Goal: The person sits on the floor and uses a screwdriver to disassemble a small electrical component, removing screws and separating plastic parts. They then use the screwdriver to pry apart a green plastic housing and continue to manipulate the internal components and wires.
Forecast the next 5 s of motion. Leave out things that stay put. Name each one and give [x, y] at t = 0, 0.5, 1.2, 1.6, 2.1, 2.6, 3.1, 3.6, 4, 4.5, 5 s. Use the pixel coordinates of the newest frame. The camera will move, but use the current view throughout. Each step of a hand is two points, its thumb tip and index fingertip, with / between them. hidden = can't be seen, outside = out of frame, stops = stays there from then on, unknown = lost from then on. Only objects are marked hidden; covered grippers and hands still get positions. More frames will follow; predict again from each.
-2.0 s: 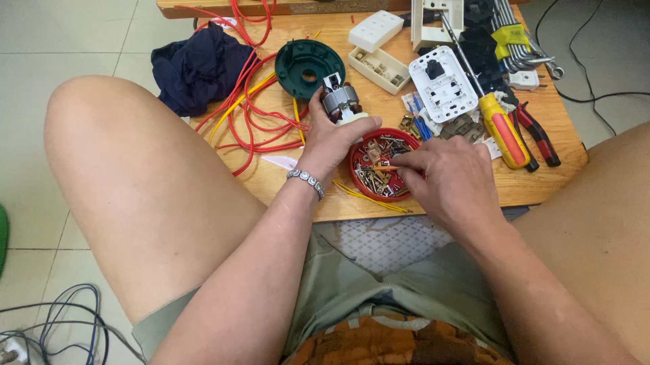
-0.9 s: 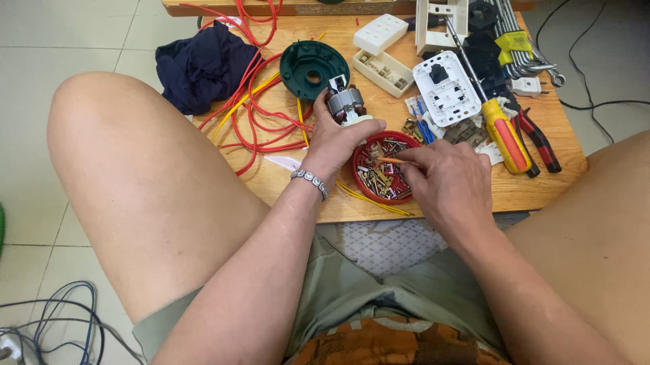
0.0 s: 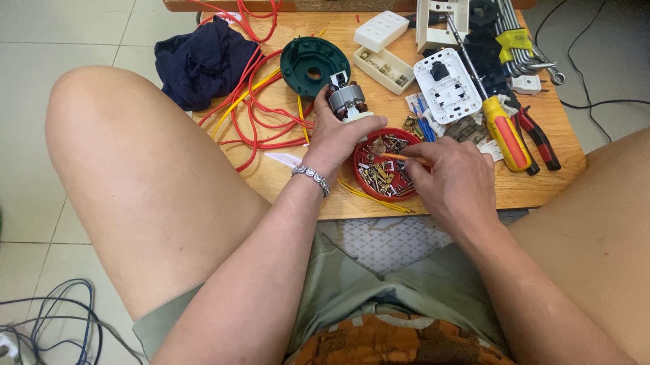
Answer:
small orange screwdriver: [402, 157] [408, 151] [408, 131] [402, 132] [404, 130] [404, 130] [404, 147] [408, 143] [404, 138] [398, 136] [403, 139]
small electric motor: [346, 97] [346, 96] [334, 89] [335, 77] stops
left hand: [391, 122]/[332, 88] [391, 121]/[332, 87] [361, 81]/[344, 86] [356, 76]/[355, 84] [357, 76]/[347, 87] [358, 75]/[349, 86] [354, 71]/[341, 85] [360, 73]/[341, 76] [364, 79]/[341, 81] stops
right hand: [409, 164]/[406, 158] [413, 159]/[409, 153] [413, 142]/[405, 134] [409, 139]/[393, 138] [411, 138]/[393, 139] [411, 138]/[393, 138] [413, 136]/[383, 140] [418, 136]/[390, 134] [414, 135]/[391, 147] [398, 146]/[393, 138] [399, 150]/[404, 128]

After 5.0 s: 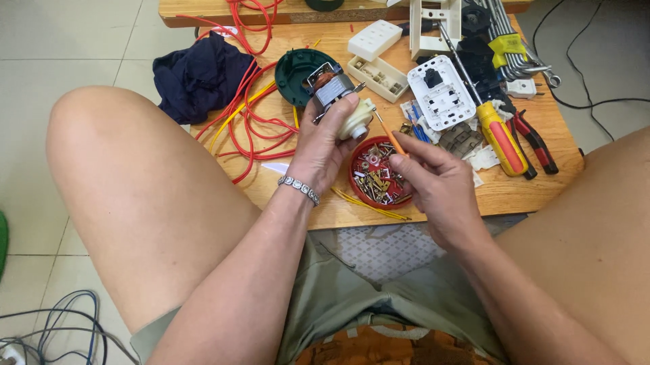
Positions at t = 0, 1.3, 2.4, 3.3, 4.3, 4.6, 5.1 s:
small orange screwdriver: [398, 148] [399, 157] [421, 136] [415, 143] [404, 141] [394, 137] [405, 139]
small electric motor: [331, 87] [337, 89] [351, 96] [350, 104] [330, 98] [338, 98] [341, 97]
cream ring-shaped gearbox cover: [359, 123] [362, 123] [371, 133] [367, 142] [357, 128] [362, 131] [363, 131]
left hand: [356, 93]/[336, 92] [363, 95]/[337, 92] [381, 106]/[335, 92] [379, 117]/[344, 101] [362, 103]/[325, 100] [365, 104]/[332, 98] [365, 95]/[334, 96]
right hand: [394, 159]/[399, 136] [384, 164]/[389, 150] [402, 127]/[394, 139] [386, 137]/[388, 144] [393, 140]/[387, 139] [375, 130]/[378, 136] [380, 125]/[379, 128]

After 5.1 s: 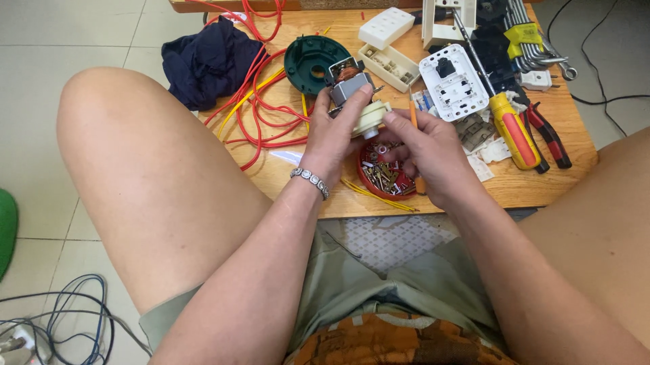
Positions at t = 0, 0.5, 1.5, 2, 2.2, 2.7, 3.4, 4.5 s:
small orange screwdriver: [414, 130] [409, 138] [439, 137] [445, 136] [448, 133] [448, 137] [433, 130] [452, 128]
small electric motor: [350, 85] [360, 84] [352, 87] [365, 104] [365, 104] [376, 102] [383, 89] [383, 89]
cream ring-shaped gearbox cover: [372, 121] [377, 125] [408, 113] [416, 109] [416, 107] [419, 106] [404, 112] [421, 110]
cream round gear carrier: hidden hidden [409, 102] [417, 98] [417, 96] [419, 97] [396, 106] [374, 85]
left hand: [376, 82]/[342, 84] [384, 91]/[348, 70] [350, 65]/[356, 90] [364, 76]/[350, 102] [368, 81]/[346, 95] [372, 104]/[346, 86] [402, 115]/[388, 91] [375, 78]/[360, 71]
right hand: [390, 114]/[388, 117] [377, 122]/[380, 120] [408, 120]/[418, 96] [417, 117]/[430, 97] [417, 114]/[431, 95] [421, 114]/[435, 94] [393, 127]/[410, 95] [415, 124]/[440, 102]

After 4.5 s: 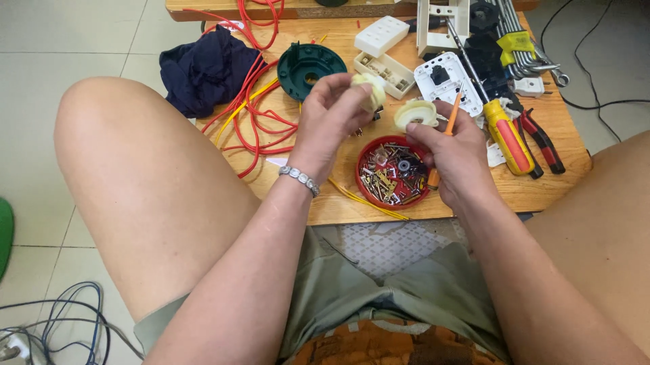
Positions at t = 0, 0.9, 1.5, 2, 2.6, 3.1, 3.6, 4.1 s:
small orange screwdriver: [447, 133] [444, 131] [430, 140] [434, 138] [403, 156] [405, 157] [396, 160] [398, 161]
cream ring-shaped gearbox cover: [416, 116] [402, 113] [410, 101] stops
cream round gear carrier: [370, 91] [352, 128] [365, 116] [351, 118] [352, 122] [356, 129] [361, 130] [368, 130]
left hand: [370, 85]/[356, 78] [364, 136]/[357, 123] [383, 122]/[374, 114] [361, 104]/[349, 104] [355, 104]/[353, 106] [351, 97]/[373, 118] [358, 107]/[378, 120] [366, 109]/[389, 121]
right hand: [411, 129]/[435, 107] [415, 134]/[425, 114] [409, 136]/[418, 107] [423, 136]/[427, 110] [407, 168]/[406, 155] [420, 170]/[409, 155] [409, 171]/[400, 159] [410, 166]/[398, 158]

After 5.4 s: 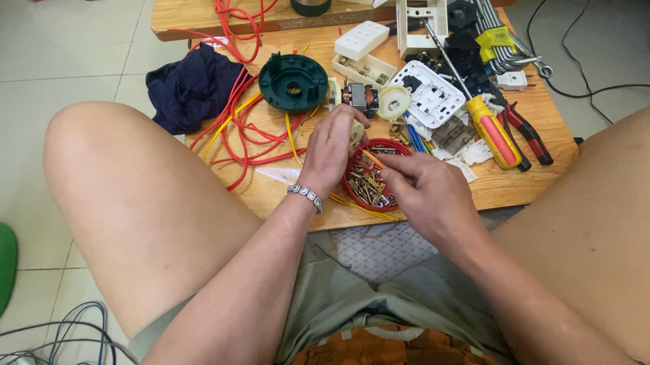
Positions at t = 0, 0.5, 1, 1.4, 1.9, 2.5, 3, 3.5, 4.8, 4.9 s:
small orange screwdriver: [379, 163] [381, 162] [382, 163] [384, 162] [385, 161] [393, 164] [384, 158] [384, 159] [395, 161] [394, 158]
right hand: [385, 176]/[377, 160] [396, 174]/[380, 168] [392, 176]/[376, 154] [398, 168]/[380, 155] [400, 175]/[384, 156] [394, 178]/[389, 163] [396, 170]/[390, 163] [398, 171]/[388, 162] [402, 174]/[397, 158] [402, 172]/[399, 156]

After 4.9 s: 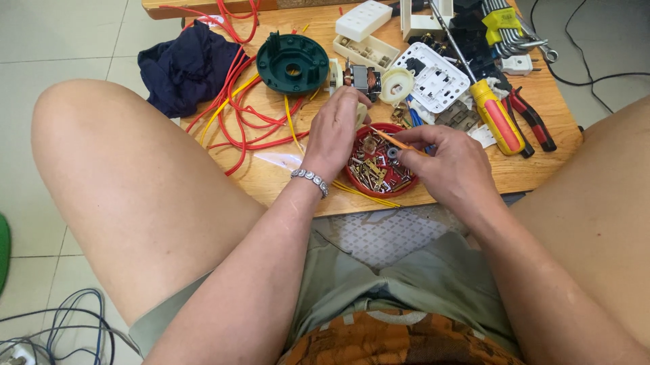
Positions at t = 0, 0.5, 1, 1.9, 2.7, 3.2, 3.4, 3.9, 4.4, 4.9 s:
small orange screwdriver: [398, 144] [391, 127] [388, 130] [404, 144] [402, 147] [402, 147] [398, 142] [399, 144] [390, 139] [396, 142]
left hand: [353, 92]/[372, 105] [345, 79]/[368, 97] [345, 76]/[363, 108] [341, 77]/[361, 105] [339, 87]/[363, 106] [347, 86]/[373, 110] [351, 87]/[375, 105] [354, 94]/[372, 108] stops
right hand: [406, 159]/[403, 142] [403, 138]/[396, 126] [401, 140]/[392, 129] [405, 125]/[399, 140] [399, 127]/[398, 141] [402, 130]/[394, 139] [405, 131]/[400, 142] [402, 133]/[400, 144] [399, 152]/[391, 140] [399, 151]/[395, 137]

